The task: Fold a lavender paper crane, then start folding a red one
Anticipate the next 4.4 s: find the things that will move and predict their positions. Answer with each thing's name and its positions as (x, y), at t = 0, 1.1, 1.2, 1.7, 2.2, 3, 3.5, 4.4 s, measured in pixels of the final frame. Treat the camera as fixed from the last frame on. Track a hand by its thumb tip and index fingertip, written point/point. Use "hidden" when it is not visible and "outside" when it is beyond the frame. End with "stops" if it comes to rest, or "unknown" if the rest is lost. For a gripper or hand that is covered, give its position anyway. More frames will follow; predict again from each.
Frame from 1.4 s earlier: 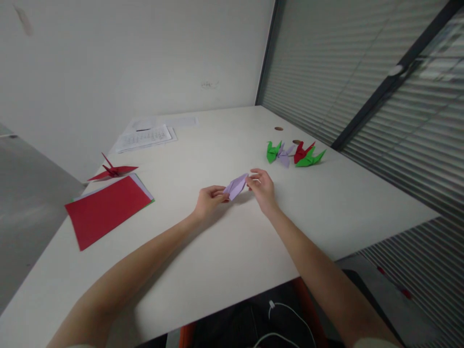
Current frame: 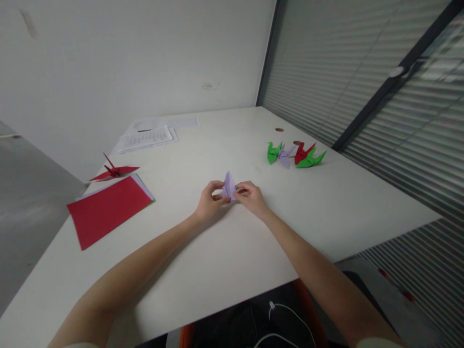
left hand: (232, 199)/(223, 186) (227, 191)/(228, 192) (228, 191)/(228, 192) (230, 194)/(226, 189) (230, 193)/(223, 179) (230, 196)/(224, 185) (230, 192)/(227, 178) (233, 199)/(226, 177)

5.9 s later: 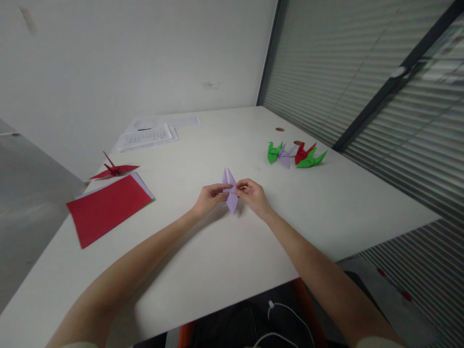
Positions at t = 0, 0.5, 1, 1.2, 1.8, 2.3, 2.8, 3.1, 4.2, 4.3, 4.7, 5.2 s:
left hand: (231, 194)/(232, 187) (232, 194)/(232, 187) (232, 194)/(227, 197) (231, 194)/(224, 198) (233, 196)/(227, 199) (232, 195)/(225, 200) (231, 193)/(224, 199) (231, 192)/(230, 196) (240, 205)/(238, 212) (238, 200)/(237, 208) (231, 192)/(228, 198) (230, 191)/(225, 197)
right hand: (233, 191)/(236, 187) (232, 193)/(234, 188) (230, 193)/(232, 191) (230, 192)/(232, 191) (230, 193)/(237, 196) (229, 194)/(236, 197) (230, 192)/(233, 195) (231, 192)/(238, 196) (231, 194)/(233, 196) (231, 194)/(232, 195) (232, 189)/(233, 191) (228, 194)/(233, 198)

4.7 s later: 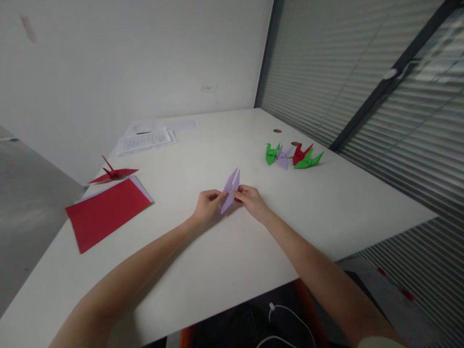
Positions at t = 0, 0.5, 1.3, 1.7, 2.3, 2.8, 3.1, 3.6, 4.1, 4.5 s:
right hand: (231, 191)/(232, 193) (227, 196)/(232, 200) (229, 195)/(239, 206) (226, 199)/(236, 208) (226, 202)/(239, 212) (222, 207)/(232, 215) (221, 208)/(227, 220) (224, 203)/(236, 213) (233, 189)/(241, 202) (230, 194)/(235, 207)

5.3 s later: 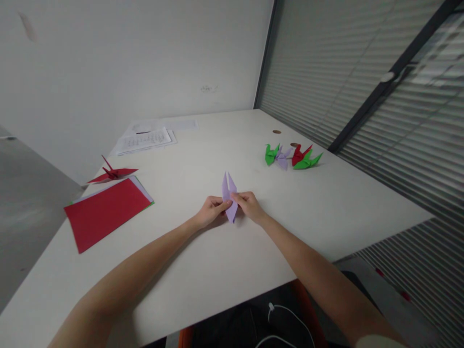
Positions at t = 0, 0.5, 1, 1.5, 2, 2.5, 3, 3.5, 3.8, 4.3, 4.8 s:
lavender paper crane: (230, 198) (230, 197) (231, 197) (234, 194) (227, 202) (227, 205) (222, 213) (221, 217) (219, 216) (218, 215) (219, 213)
left hand: (233, 202)/(230, 213) (233, 204)/(230, 213) (235, 206)/(230, 216) (233, 200)/(230, 212) (229, 202)/(229, 200) (229, 204)/(229, 202) (233, 202)/(229, 205) (234, 205)/(228, 208) (234, 202)/(230, 205) (231, 196)/(228, 200) (229, 194)/(226, 198)
right hand: (231, 194)/(238, 207) (231, 194)/(241, 205) (229, 194)/(236, 203) (232, 190)/(240, 200) (237, 188)/(234, 182) (237, 192)/(236, 183) (234, 200)/(236, 194) (234, 203)/(234, 200) (233, 201)/(235, 201) (230, 197)/(229, 198) (229, 195)/(228, 198)

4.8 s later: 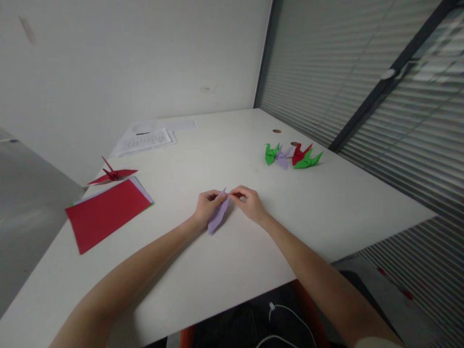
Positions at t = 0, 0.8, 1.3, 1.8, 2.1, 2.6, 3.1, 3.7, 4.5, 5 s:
lavender paper crane: (219, 213) (218, 212) (218, 212) (215, 212) (219, 214) (233, 190) (235, 192) (233, 195) (224, 190) (235, 185)
left hand: (229, 194)/(226, 198) (228, 193)/(226, 196) (229, 193)/(227, 196) (226, 191)/(223, 196) (227, 192)/(225, 196) (223, 189)/(224, 190) (231, 204)/(230, 190) (233, 200)/(230, 191) (224, 192)/(221, 187) (222, 187)/(223, 188)
right hand: (229, 195)/(228, 198) (227, 195)/(230, 195) (227, 196)/(230, 197) (223, 202)/(225, 202) (223, 204)/(227, 205) (240, 182)/(243, 188) (240, 182)/(242, 186) (236, 186)/(237, 190) (229, 194)/(231, 204) (234, 188)/(236, 196)

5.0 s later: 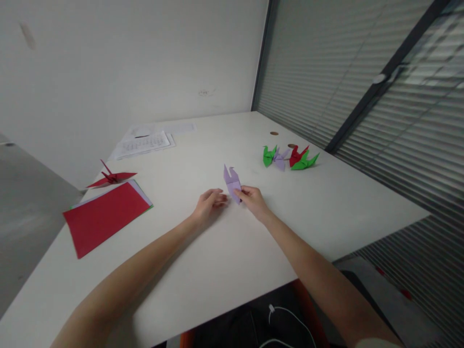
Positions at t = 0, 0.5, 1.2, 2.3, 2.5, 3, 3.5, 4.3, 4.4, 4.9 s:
lavender paper crane: (233, 187) (228, 196) (234, 198) stops
left hand: (221, 189)/(222, 190) (230, 200)/(226, 200) (233, 202)/(230, 209) (234, 209)/(230, 212) (234, 209)/(233, 211) (235, 209)/(236, 209) (232, 201)/(232, 209) stops

